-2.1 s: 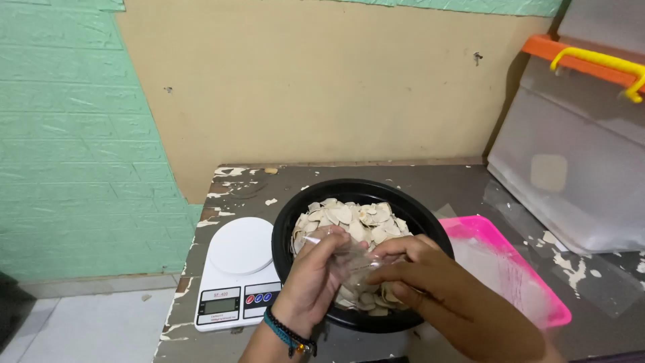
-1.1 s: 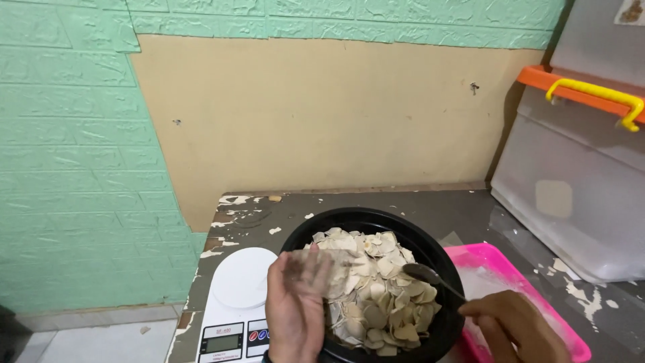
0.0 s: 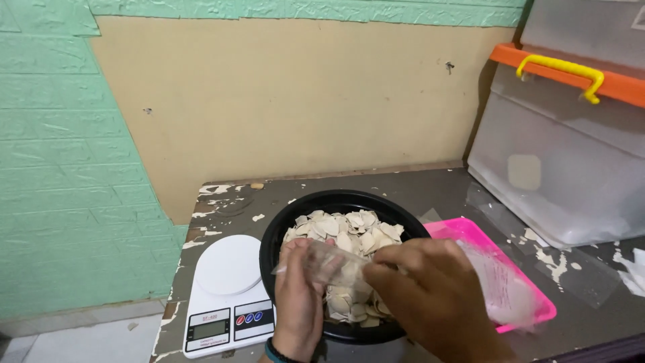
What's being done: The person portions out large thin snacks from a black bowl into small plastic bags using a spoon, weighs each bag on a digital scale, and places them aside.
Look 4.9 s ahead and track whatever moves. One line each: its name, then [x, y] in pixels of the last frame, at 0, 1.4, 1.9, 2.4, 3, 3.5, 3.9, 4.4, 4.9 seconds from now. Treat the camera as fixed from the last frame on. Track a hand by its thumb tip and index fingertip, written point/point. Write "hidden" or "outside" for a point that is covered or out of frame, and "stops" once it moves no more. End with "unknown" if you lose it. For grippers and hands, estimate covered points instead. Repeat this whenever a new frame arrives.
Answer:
small clear plastic bag: [328, 266] [309, 262] [312, 257] [308, 255] [305, 252] [282, 248] [287, 255] [299, 256] [301, 257]
metal spoon: hidden [393, 281] [382, 281] [356, 294] [361, 284] [396, 239] [373, 236] [373, 255] [367, 247]
left hand: [302, 243]/[314, 246] [264, 253]/[289, 249] [271, 247]/[291, 245] [265, 248]/[279, 244] [261, 248]/[278, 238] [238, 246]/[261, 240] [244, 251]/[265, 245] [248, 252]/[269, 243] [255, 253]/[267, 246]
right hand: [374, 273]/[367, 271] [415, 263]/[403, 278] [403, 263]/[393, 276] [362, 289]/[355, 292] [380, 272]/[368, 290] [414, 243]/[400, 248] [390, 226]/[374, 230] [387, 240]/[375, 251] [382, 226]/[384, 235]

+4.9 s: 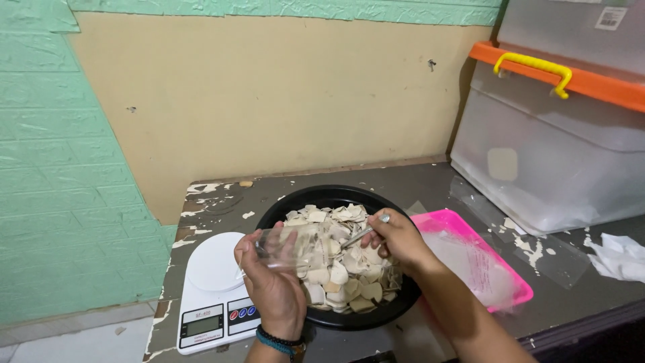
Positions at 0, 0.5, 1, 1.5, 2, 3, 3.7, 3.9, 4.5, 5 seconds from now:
small clear plastic bag: [292, 247] [300, 229] [306, 225] [291, 219] [292, 237] [302, 232] [303, 234] [304, 233] [310, 236] [312, 235]
metal spoon: [356, 237] [379, 226] [375, 202] [391, 193] [402, 247] [387, 251] [384, 265] [384, 262] [385, 260] [404, 233]
left hand: [247, 244]/[258, 238] [258, 223]/[263, 223] [271, 221]/[273, 220] [253, 219]/[272, 220] [248, 238]/[269, 231] [262, 232]/[270, 226] [264, 231]/[274, 224] [264, 232]/[274, 225] [271, 230]/[280, 222] [274, 228]/[281, 223]
right hand: [369, 217]/[372, 225] [399, 206]/[401, 209] [397, 178]/[393, 183] [423, 181]/[416, 186] [419, 241]/[414, 255] [409, 235]/[403, 244] [402, 247]/[395, 259] [403, 245]/[400, 256] [409, 245]/[406, 252] [438, 213]/[427, 224]

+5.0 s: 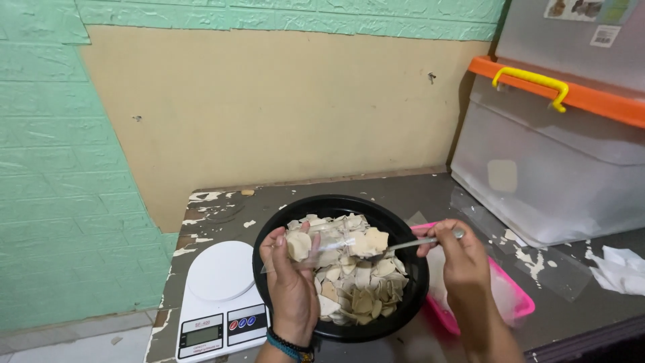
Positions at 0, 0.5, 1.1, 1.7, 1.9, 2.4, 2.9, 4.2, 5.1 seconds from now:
small clear plastic bag: [316, 245] [321, 241] [300, 237] [300, 236] [300, 235] [303, 235] [303, 236] [339, 231] [325, 229]
metal spoon: [407, 244] [356, 224] [411, 218] [382, 255] [384, 263] [383, 266] [401, 251] [383, 205] [405, 223]
left hand: [279, 237]/[286, 232] [286, 232]/[301, 230] [262, 236]/[296, 221] [262, 236]/[296, 218] [263, 237]/[295, 220] [265, 237]/[287, 229] [268, 238]/[279, 230] [319, 249]/[325, 231] [309, 236]/[320, 225]
right hand: [440, 224]/[430, 235] [366, 204]/[359, 220] [446, 213]/[435, 218] [400, 244]/[392, 258] [403, 248]/[396, 264] [395, 250]/[392, 262] [429, 233]/[421, 246] [398, 186]/[392, 204] [442, 228]/[424, 236]

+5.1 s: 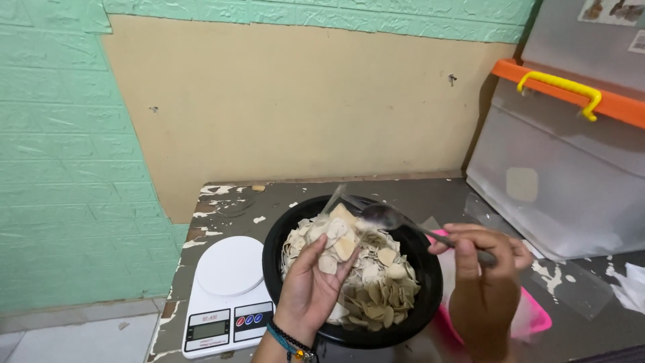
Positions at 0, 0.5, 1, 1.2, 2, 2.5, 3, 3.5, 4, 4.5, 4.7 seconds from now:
small clear plastic bag: [340, 232] [343, 240] [321, 232] [318, 231] [335, 237] [333, 237] [370, 249] [372, 260] [410, 256] stops
metal spoon: [425, 232] [407, 242] [432, 260] [435, 268] [409, 286] [403, 291] [405, 296] [408, 301] stops
left hand: [324, 238]/[334, 227] [332, 238]/[338, 234] [310, 236]/[322, 217] [312, 235]/[323, 220] [327, 244]/[308, 223] [331, 245]/[315, 224] [366, 269]/[350, 238] [363, 286]/[348, 261] [228, 321]/[177, 292] [242, 318]/[204, 276] [242, 316]/[204, 274]
right hand: [464, 239]/[444, 246] [442, 248]/[428, 251] [470, 258]/[452, 273] [457, 269]/[442, 281] [430, 297]/[425, 297] [415, 319]/[414, 303] [400, 284]/[405, 244] [402, 261]/[389, 256] [443, 254]/[433, 249] stops

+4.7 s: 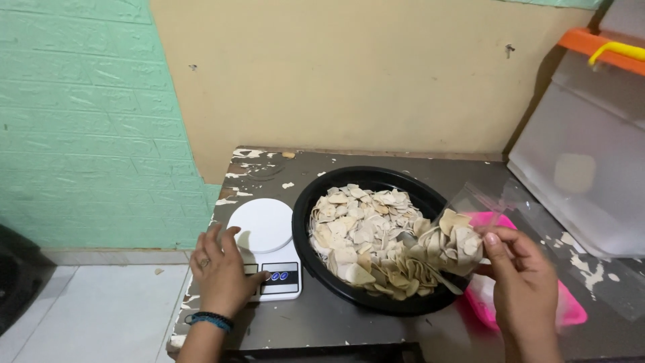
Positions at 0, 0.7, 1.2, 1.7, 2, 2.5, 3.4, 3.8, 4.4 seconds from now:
small clear plastic bag: [453, 238] [415, 234] [397, 222] [390, 222] [377, 209] [359, 202] [362, 208] [364, 209] [366, 212]
metal spoon: [441, 277] [441, 277] [437, 269] [433, 261] [430, 257] [443, 247] [443, 250] [434, 250] [438, 245]
left hand: [268, 276]/[235, 232] [425, 271]/[399, 220] [404, 249]/[393, 222] [404, 244]/[390, 230] [385, 231]/[380, 211] [372, 224]/[365, 202] [374, 229]/[365, 210] [378, 228]/[369, 206] [380, 230]/[367, 212]
right hand: [489, 238]/[479, 233] [449, 232]/[438, 223] [435, 266]/[444, 245] [441, 275]/[441, 272] [436, 269]/[446, 276] [466, 245]/[468, 248] [460, 250]/[452, 243] [462, 240]/[452, 246] [470, 241]/[459, 246]

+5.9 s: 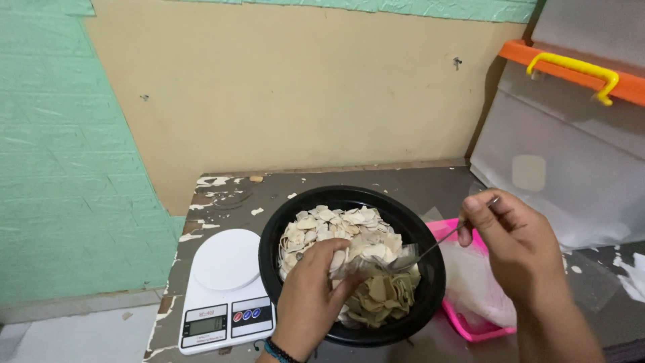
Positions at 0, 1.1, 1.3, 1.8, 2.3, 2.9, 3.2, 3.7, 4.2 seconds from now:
small clear plastic bag: [368, 256] [360, 256] [355, 254] [340, 242] [231, 231] [231, 243] [230, 253] [226, 253] [223, 255]
metal spoon: [438, 242] [434, 240] [441, 238] [460, 242] [416, 279] stops
left hand: [364, 276]/[347, 245] [358, 271]/[343, 244] [357, 269]/[342, 244] [349, 262]/[338, 247] [235, 242]/[231, 227] [220, 253]/[219, 235] [212, 266]/[223, 239] [196, 268]/[217, 232] [111, 325]/[107, 301]
right hand: [469, 200]/[464, 231] [473, 220]/[457, 235] [489, 217]/[472, 232] [525, 224]/[504, 242] [432, 284]/[430, 273] [446, 306]/[443, 295] [445, 307]/[444, 297] [460, 315]/[463, 291] [467, 321]/[472, 309]

